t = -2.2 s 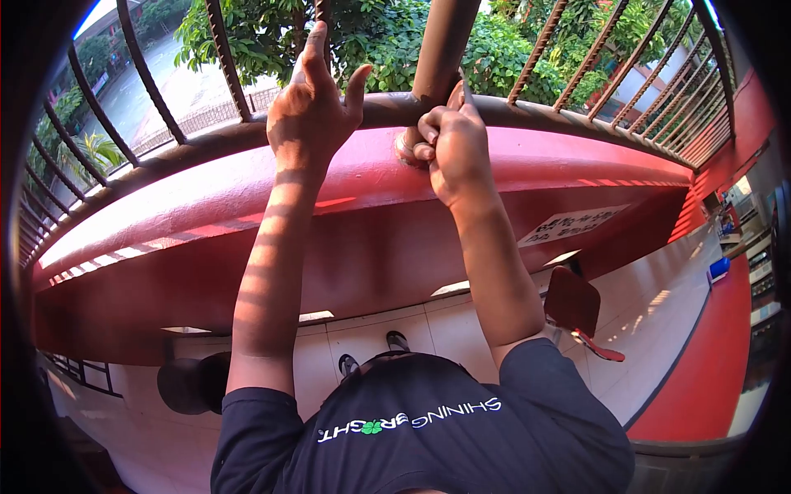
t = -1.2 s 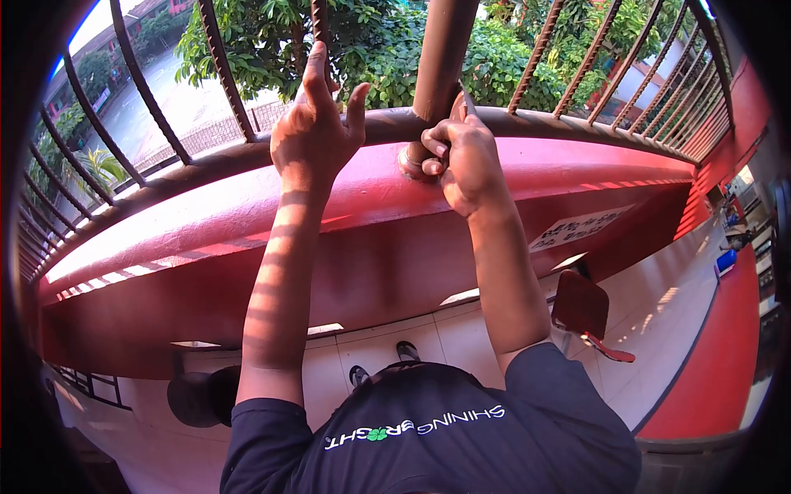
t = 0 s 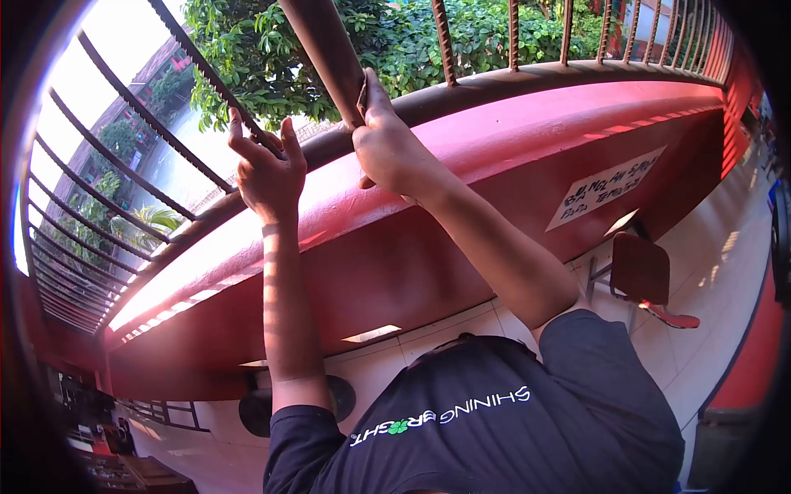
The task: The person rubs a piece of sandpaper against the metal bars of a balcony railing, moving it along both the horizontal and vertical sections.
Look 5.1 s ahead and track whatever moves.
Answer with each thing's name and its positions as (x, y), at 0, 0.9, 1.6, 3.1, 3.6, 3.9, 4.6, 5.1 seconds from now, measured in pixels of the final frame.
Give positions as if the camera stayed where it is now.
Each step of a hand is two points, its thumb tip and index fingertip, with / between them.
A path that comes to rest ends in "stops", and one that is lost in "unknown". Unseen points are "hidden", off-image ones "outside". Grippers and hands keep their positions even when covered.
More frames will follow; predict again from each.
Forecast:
folded brown sandpaper: (365, 94) (342, 35) outside (371, 64) (377, 30) (382, 32) (377, 33) (374, 37)
left hand: (288, 121)/(233, 113) (268, 125)/(255, 124) (265, 127)/(251, 124) (274, 125)/(245, 128) unknown
right hand: (351, 122)/(372, 72) (330, 67)/(342, 30) (307, 4)/outside (381, 84)/(364, 58) (386, 39)/(375, 13) (396, 40)/(383, 16) (396, 39)/(375, 23) (395, 47)/(373, 30)

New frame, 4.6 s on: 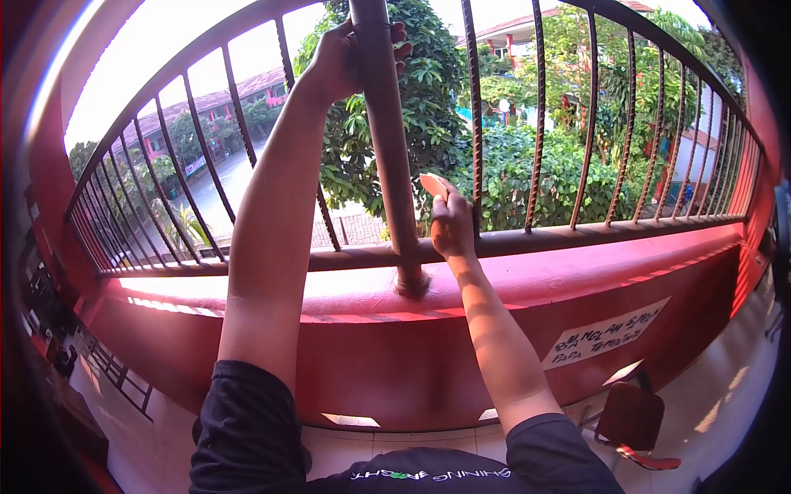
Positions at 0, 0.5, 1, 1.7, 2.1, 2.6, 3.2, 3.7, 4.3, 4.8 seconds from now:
folded brown sandpaper: (433, 185) (429, 188) (427, 190) (423, 193) (422, 196) (422, 195) (422, 194) (421, 198) stops
left hand: (362, 17)/(397, 28) (377, 25)/(399, 27) (357, 35)/(396, 45) outside/(382, 5) outside outside outside outside (341, 5)/outside (309, 79)/(305, 64)
right hand: (443, 195)/(434, 176) (441, 201)/(431, 181) (440, 204)/(424, 184) (437, 204)/(425, 186) (434, 207)/(421, 186) (435, 207)/(423, 185) (436, 208)/(422, 187) (434, 209)/(422, 190) (436, 209)/(424, 188) (422, 204)/(410, 187)

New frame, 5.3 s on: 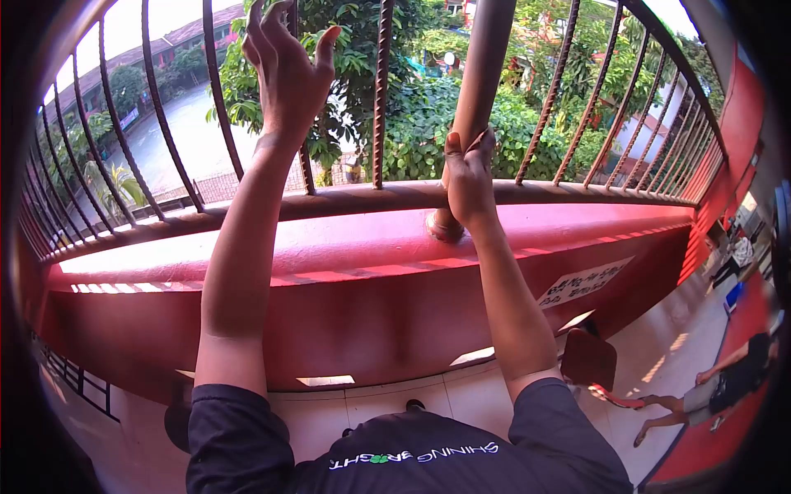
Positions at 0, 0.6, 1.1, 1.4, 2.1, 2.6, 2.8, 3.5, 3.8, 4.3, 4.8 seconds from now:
folded brown sandpaper: (484, 138) (476, 159) (469, 176) (464, 187) (487, 205) (497, 206) (450, 216) (454, 109) (448, 111) (442, 161) (427, 163)
left hand: (346, 27)/outside (287, 32)/(269, 10) (289, 46)/(268, 13) (307, 57)/(290, 21) (393, 179)/(367, 128) (383, 176)/(367, 130) (381, 176)/(365, 130) (382, 178)/(372, 132) (381, 178)/(372, 131) (381, 175)/(360, 140) (380, 178)/(366, 187)
right hand: (449, 128)/(480, 118) (454, 86)/(483, 98) (483, 138)/(472, 158) (447, 192)/(466, 181) (473, 212)/(493, 196) (485, 209)/(497, 195) (441, 224)/(451, 208) (460, 163)/(452, 140) (466, 141)/(456, 126) (463, 182)/(451, 167) (438, 189)/(428, 176)

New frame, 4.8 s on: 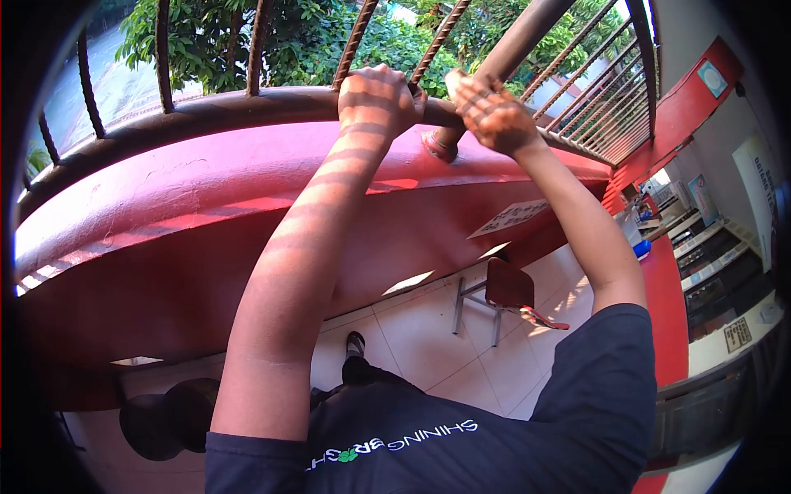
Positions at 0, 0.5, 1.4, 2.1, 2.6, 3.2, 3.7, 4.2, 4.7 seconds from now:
folded brown sandpaper: (457, 84) (497, 35) (461, 94) (461, 102) (464, 125) (515, 135) (477, 129) stops
right hand: (465, 110)/(454, 96) (503, 63)/(504, 50) (481, 120)/(466, 108) (478, 133)/(460, 121) (483, 144)/(475, 138) (519, 146)/(512, 137) (466, 128)/(467, 122) (458, 125)/(470, 115) (452, 127)/(469, 116)

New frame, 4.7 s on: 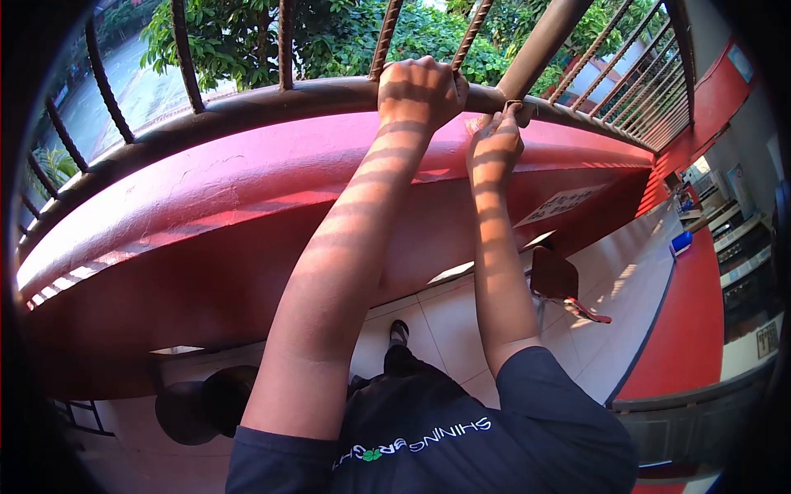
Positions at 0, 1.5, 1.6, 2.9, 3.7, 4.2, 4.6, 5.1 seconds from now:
folded brown sandpaper: (519, 112) (511, 127) (511, 126) (512, 129) (510, 131) (559, 138) (557, 162) (560, 167)
left hand: (457, 73)/(435, 87) (462, 73)/(433, 87) (463, 73)/(433, 85) (457, 75)/(436, 89) (460, 71)/(426, 84) (461, 73)/(423, 79) (450, 73)/(408, 75) (447, 73)/(409, 71)
right hand: (496, 115)/(513, 102) (511, 126)/(505, 118) (511, 125)/(507, 119) (499, 134)/(498, 123) (512, 134)/(506, 121) (578, 144)/(564, 135) (561, 171)/(558, 166) (556, 175)/(556, 171)

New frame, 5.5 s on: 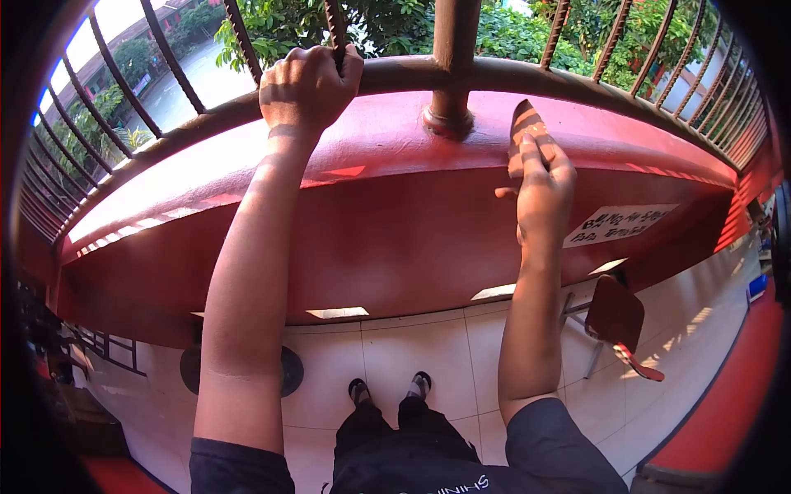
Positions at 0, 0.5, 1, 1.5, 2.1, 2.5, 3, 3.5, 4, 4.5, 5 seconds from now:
folded brown sandpaper: (525, 127) (489, 111) (479, 110) (474, 102) (480, 14) outside hidden hidden hidden hidden hidden
left hand: (351, 51)/(323, 61) (351, 51)/(325, 66) (354, 51)/(324, 65) (351, 49)/(322, 68) (347, 50)/(328, 70) (342, 51)/(329, 73) (342, 53)/(335, 76) (351, 55)/(348, 74) stops
right hand: (525, 136)/(514, 144) (500, 96)/(497, 96) (480, 109)/(481, 115) (460, 123)/(448, 111) outside/(445, 5) outside unknown

